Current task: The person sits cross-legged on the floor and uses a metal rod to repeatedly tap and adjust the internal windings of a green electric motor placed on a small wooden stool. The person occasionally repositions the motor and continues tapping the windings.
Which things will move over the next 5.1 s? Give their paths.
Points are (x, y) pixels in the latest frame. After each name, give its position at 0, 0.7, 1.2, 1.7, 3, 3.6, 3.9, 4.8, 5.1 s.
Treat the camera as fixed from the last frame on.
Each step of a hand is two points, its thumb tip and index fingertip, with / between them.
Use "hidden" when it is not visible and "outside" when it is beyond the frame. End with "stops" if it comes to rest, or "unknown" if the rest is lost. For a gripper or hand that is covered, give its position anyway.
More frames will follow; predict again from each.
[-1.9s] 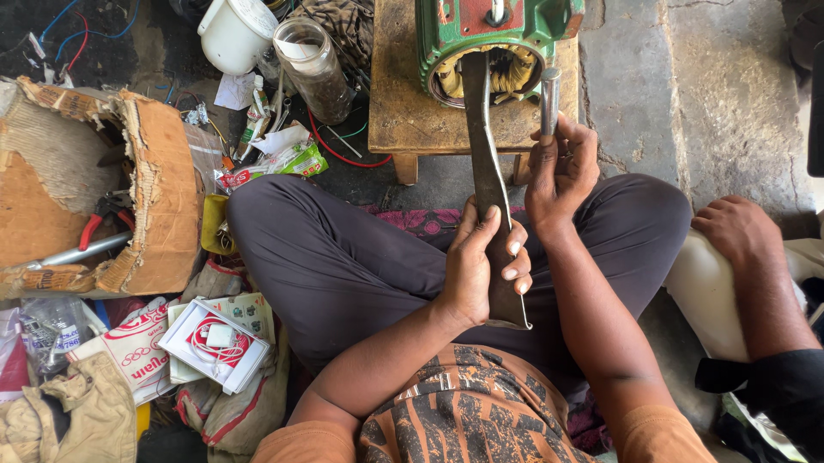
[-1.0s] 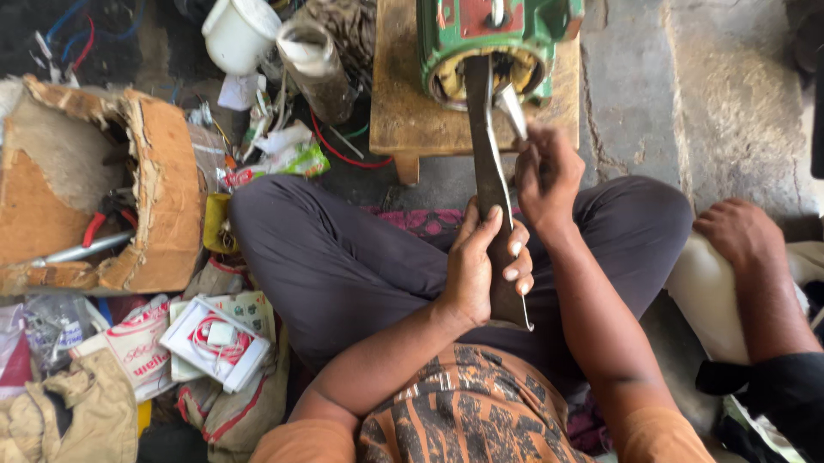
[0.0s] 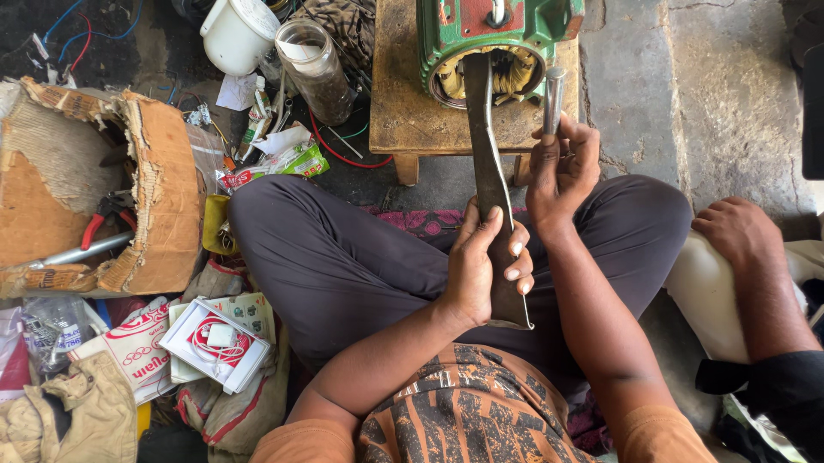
short shiny metal rod: (551, 111) (555, 109) (510, 120) (503, 121) (503, 120) (504, 120) (504, 120) (542, 112) (548, 111)
right hand: (550, 135)/(560, 122) (551, 134)/(561, 120) (522, 140)/(521, 128) (513, 138)/(515, 129) (512, 139)/(514, 129) (511, 139)/(513, 127) (512, 140)/(514, 128) (544, 135)/(549, 124) (548, 136)/(555, 123)

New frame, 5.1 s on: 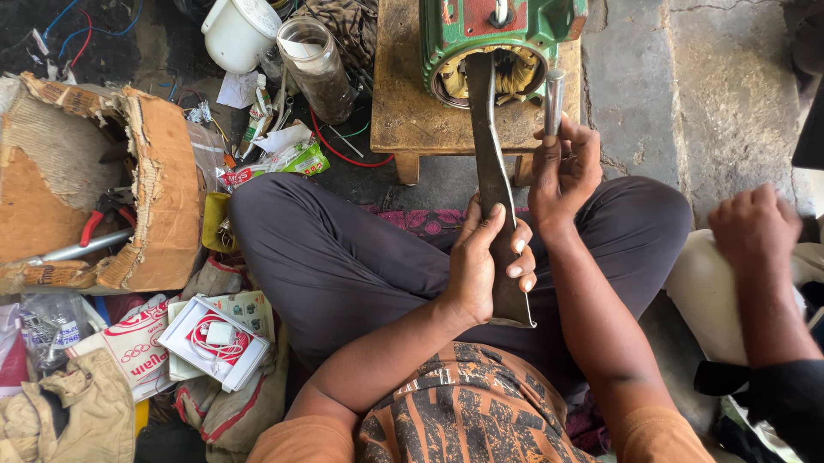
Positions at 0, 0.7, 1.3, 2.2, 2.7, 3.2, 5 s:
green electric motor: (494, 45) (494, 45) (494, 45) (494, 45) outside outside hidden
long flat dark metal bar: (494, 189) (495, 189) (503, 200) (531, 269) (530, 277) (531, 277) (531, 286)
short shiny metal rod: (552, 112) (551, 112) (518, 142) (543, 223) (531, 222) (530, 219) (515, 228)
left hand: (497, 205)/(504, 207) (496, 204)/(505, 204) (510, 239)/(518, 227) (312, 17)/(337, 53) outside (438, 63)/(382, 0) unknown
right hand: (552, 137)/(559, 124) (551, 136)/(559, 123) (510, 173)/(518, 146) (522, 253)/(518, 233) (509, 252)/(510, 242) (509, 246)/(514, 241) (507, 257)/(498, 229)

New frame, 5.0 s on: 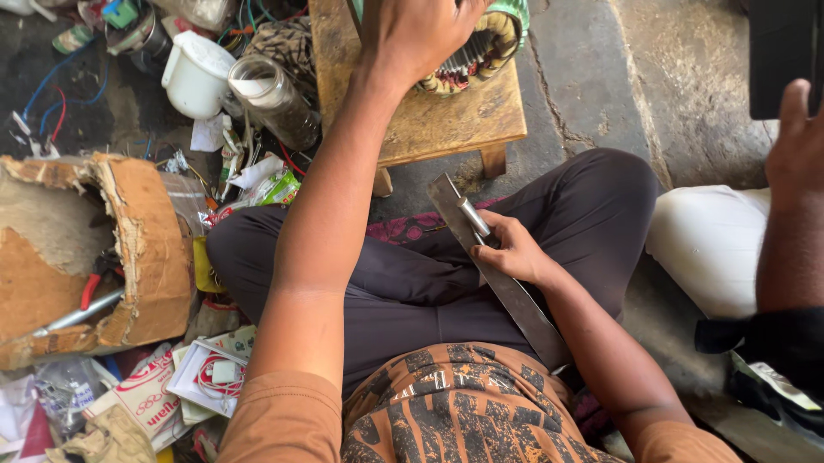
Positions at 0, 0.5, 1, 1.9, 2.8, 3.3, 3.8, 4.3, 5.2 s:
green electric motor: hidden hidden hidden (356, 39) (384, 40) (376, 64) stops
long flat dark metal bar: (502, 275) (502, 275) (522, 269) (543, 256) (470, 249) (448, 207) (422, 193) (429, 193) (423, 198)
short shiny metal rod: (478, 221) (479, 227) (519, 222) (562, 199) (445, 193) (418, 113) (430, 132) (457, 134) (463, 108)
right hand: (474, 251)/(462, 226) (473, 254)/(463, 218) (500, 243)/(502, 197) (533, 225)/(541, 178) (445, 216)/(433, 147) (420, 154)/(420, 86) (434, 154)/(440, 135) (481, 151)/(467, 128) (485, 124)/(471, 104)

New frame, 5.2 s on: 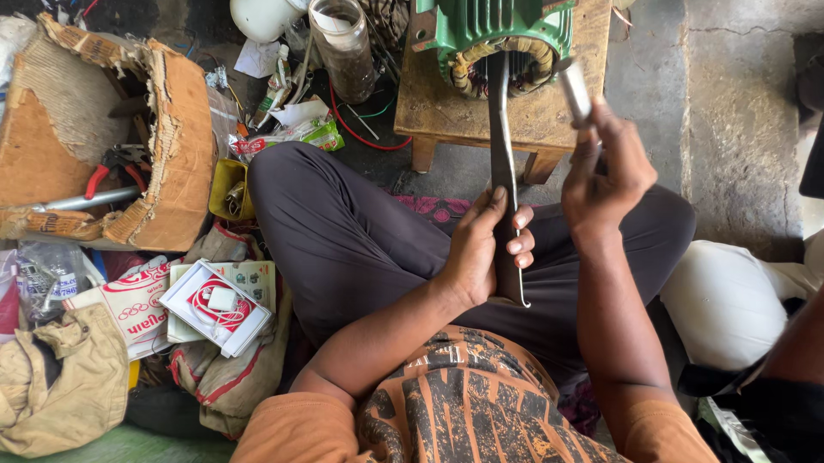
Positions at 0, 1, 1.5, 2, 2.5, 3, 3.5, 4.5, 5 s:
short shiny metal rod: (578, 100) (546, 107) (592, 98) (598, 94) (576, 99) (587, 100) (553, 107) (588, 91) (529, 118)
right hand: (592, 122)/(590, 98) (570, 128)/(566, 129) (588, 127)/(585, 119) (609, 120)/(608, 116) (592, 128)/(585, 111) (607, 124)/(609, 104) (581, 133)/(574, 109) (601, 118)/(612, 88) (570, 149)/(549, 118)

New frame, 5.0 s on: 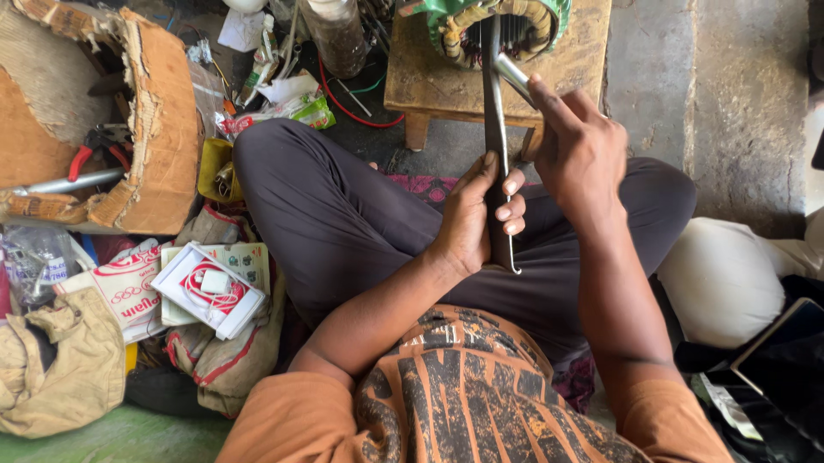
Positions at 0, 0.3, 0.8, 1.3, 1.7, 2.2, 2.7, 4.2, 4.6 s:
green electric motor: (493, 19) (493, 19) (493, 19) (493, 19) (493, 19) (493, 19) (493, 19) outside outside
long flat dark metal bar: (497, 144) (498, 145) (503, 142) (500, 141) (501, 134) (496, 145) (500, 163) (527, 272) (524, 270)
short shiny metal rod: (521, 85) (534, 75) (568, 63) (567, 57) (523, 71) (524, 72) (530, 112) (518, 223) (513, 221)
left hand: (486, 156)/(503, 166) (489, 156)/(500, 172) (499, 157)/(505, 172) (495, 152)/(503, 167) (493, 147)/(503, 162) (491, 144)/(502, 157) (494, 193)/(507, 196) outside outside
right hand: (564, 118)/(542, 85) (564, 104)/(552, 72) (589, 91)/(590, 54) (588, 88)/(591, 53) (558, 106)/(540, 76) (557, 100)/(539, 63) (533, 137)/(539, 99) (507, 258)/(507, 228) (505, 258)/(506, 231)

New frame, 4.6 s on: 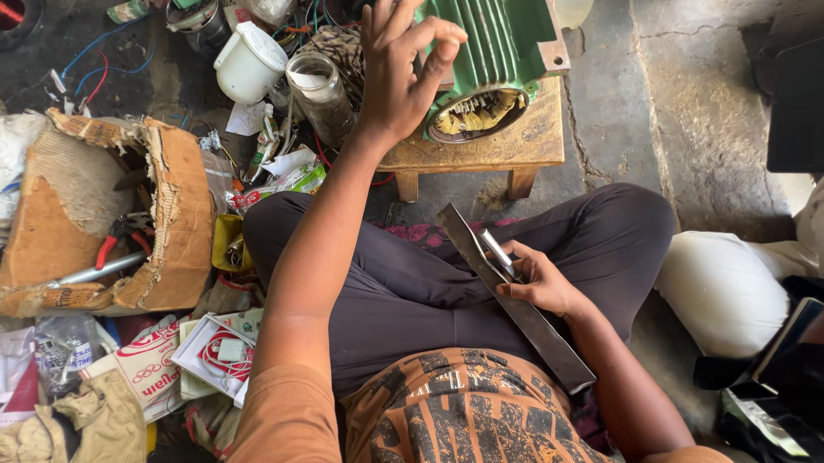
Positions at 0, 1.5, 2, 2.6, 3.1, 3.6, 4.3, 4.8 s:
green electric motor: (484, 62) (498, 70) (500, 78) (502, 88) stops
long flat dark metal bar: (516, 300) (515, 298) (514, 296) (519, 288) (528, 214) (498, 200) (496, 181) (497, 175)
short shiny metal rod: (500, 255) (498, 255) (494, 256) (509, 254) (541, 183) (528, 142) (508, 134) (494, 102)
left hand: (455, 49)/(456, 44) (468, 58)/(472, 51) unknown
right hand: (497, 290)/(494, 265) (497, 289)/(494, 264) (496, 291)/(492, 263) (504, 286)/(501, 257) (527, 215)/(538, 194) (524, 165)/(534, 148) (537, 148)/(522, 134) (527, 113)/(500, 95)

